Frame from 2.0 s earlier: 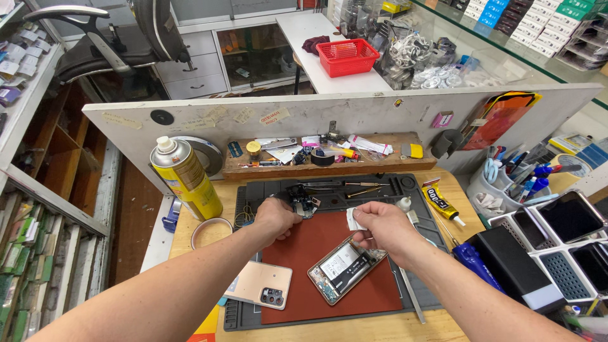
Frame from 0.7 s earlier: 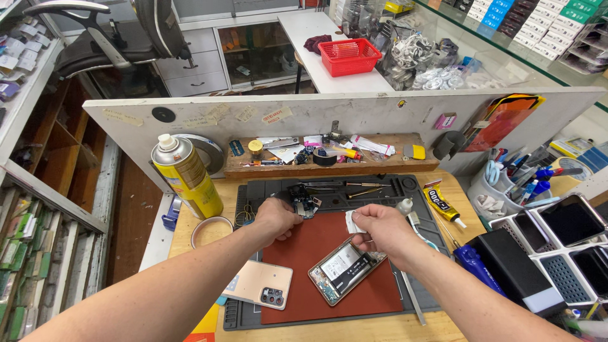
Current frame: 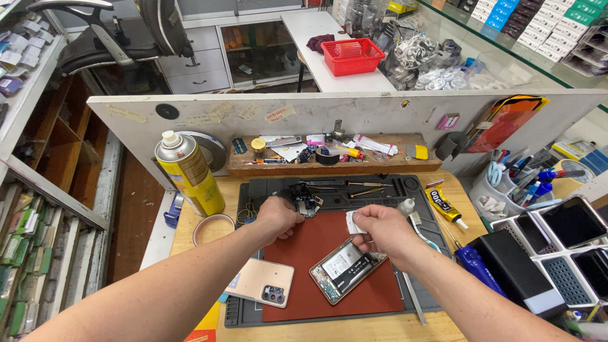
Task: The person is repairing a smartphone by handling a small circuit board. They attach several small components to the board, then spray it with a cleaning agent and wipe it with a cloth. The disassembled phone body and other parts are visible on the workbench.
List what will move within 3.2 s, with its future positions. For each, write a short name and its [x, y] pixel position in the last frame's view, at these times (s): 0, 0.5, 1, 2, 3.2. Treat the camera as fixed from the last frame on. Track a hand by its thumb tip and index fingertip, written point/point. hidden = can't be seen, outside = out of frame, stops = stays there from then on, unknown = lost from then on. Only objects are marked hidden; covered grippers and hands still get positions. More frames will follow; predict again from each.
small white cloth: [354, 222] [355, 222] [345, 210] [319, 195] [336, 198]
small phone circuit board: [308, 206] [308, 206] [312, 203] [319, 210] [325, 209]
left hand: [302, 218]/[295, 216] [302, 218]/[295, 216] [311, 213]/[300, 209] [311, 207]/[313, 201] [322, 204]/[323, 201]
right hand: [355, 216]/[354, 222] [355, 215]/[353, 221] [347, 202]/[345, 209] [322, 192]/[325, 187] [334, 194]/[337, 193]

